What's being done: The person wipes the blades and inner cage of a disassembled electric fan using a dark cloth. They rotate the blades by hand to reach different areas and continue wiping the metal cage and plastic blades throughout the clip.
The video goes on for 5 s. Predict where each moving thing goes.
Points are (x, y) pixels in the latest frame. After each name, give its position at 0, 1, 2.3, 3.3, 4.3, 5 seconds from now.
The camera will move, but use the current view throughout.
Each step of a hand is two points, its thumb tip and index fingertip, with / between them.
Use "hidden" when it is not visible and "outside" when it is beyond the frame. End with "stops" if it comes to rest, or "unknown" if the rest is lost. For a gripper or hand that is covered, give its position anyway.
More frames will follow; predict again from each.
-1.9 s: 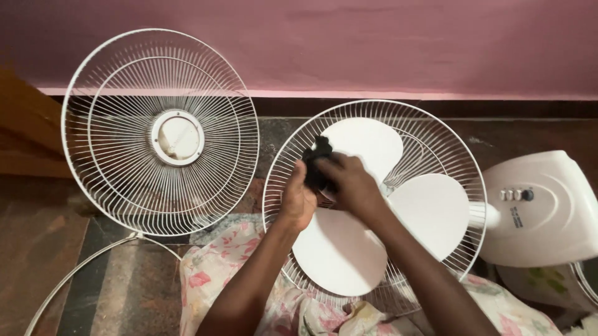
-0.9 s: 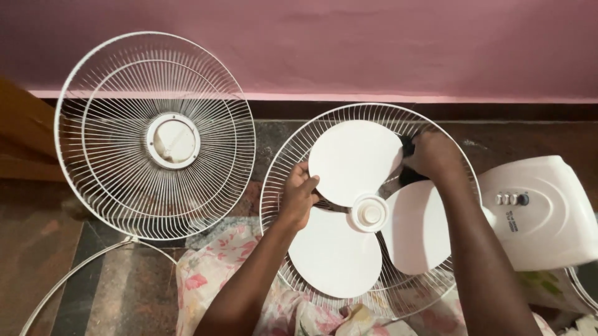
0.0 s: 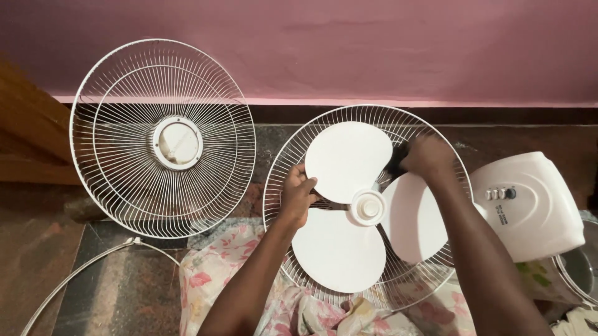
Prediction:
dark cloth: (400, 159) (400, 189) (383, 210) (413, 191) (426, 202) (425, 197)
left hand: (316, 178)/(312, 165) (359, 206)/(343, 175) (334, 188)/(335, 180) (305, 176)/(296, 162) (385, 230)/(381, 192) (387, 231)/(378, 190)
right hand: (407, 163)/(414, 152) (410, 202)/(417, 188) (388, 237)/(380, 221) (401, 208)/(403, 192) (427, 212)/(428, 194) (425, 210)/(428, 192)

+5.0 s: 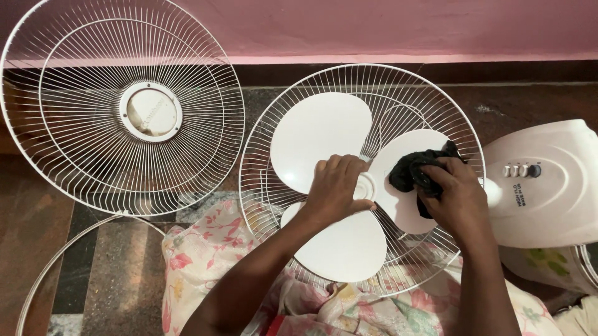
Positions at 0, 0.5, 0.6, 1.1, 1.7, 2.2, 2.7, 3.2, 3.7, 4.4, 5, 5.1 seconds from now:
dark cloth: (420, 174) (420, 172) (420, 172) (393, 180) (398, 189) (452, 182) (498, 167) (477, 168) (463, 168) (429, 166) (397, 161) (381, 165)
left hand: (374, 211)/(366, 166) (374, 211)/(366, 166) (368, 212)/(366, 164) (358, 209)/(360, 167) (355, 205)/(359, 167) (343, 228)/(348, 190) (351, 209)/(354, 170) (350, 206)/(338, 189) (360, 202)/(366, 175) (359, 207)/(354, 168) stops
right hand: (419, 188)/(425, 167) (417, 187)/(423, 167) (417, 187)/(422, 165) (378, 206)/(371, 184) (388, 214)/(379, 193) (451, 197)/(454, 169) (503, 181)/(516, 172) (483, 178)/(493, 165) (469, 180)/(480, 163) (429, 185)/(436, 163) (383, 184)/(387, 169) (373, 190)/(373, 175)

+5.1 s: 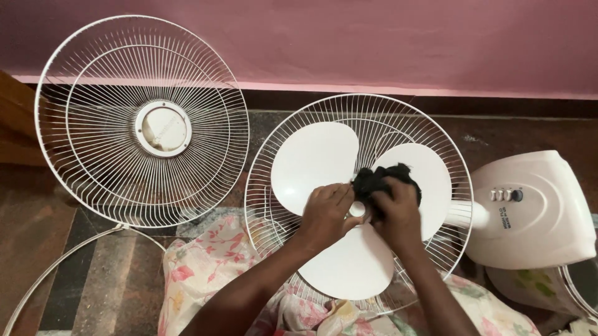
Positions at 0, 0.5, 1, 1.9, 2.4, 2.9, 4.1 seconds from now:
dark cloth: (383, 185) (383, 182) (472, 179) (464, 181) (463, 178) (428, 183) (375, 198)
left hand: (361, 223)/(356, 187) (360, 222)/(355, 187) (361, 219)/(345, 190) (338, 201)/(326, 173) (361, 229)/(345, 182) (358, 222)/(346, 182) (348, 217)/(349, 184)
right hand: (375, 208)/(376, 194) (378, 205)/(381, 189) (468, 185)/(482, 175) (464, 188)/(479, 179) (464, 186)/(479, 177) (424, 192)/(436, 178) (364, 221)/(360, 207)

